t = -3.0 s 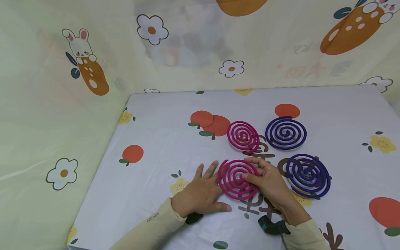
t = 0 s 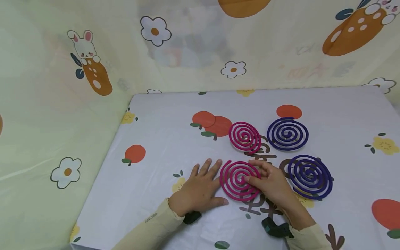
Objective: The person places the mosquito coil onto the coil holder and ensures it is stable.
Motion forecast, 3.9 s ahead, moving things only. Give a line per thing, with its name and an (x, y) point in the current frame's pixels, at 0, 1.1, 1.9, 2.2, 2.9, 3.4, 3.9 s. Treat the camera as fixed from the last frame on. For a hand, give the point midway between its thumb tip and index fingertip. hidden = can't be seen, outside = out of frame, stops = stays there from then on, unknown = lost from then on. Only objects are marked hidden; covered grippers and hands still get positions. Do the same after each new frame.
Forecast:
left hand: (233, 186) (235, 177) (234, 177) unknown
right hand: (250, 167) (255, 178) stops

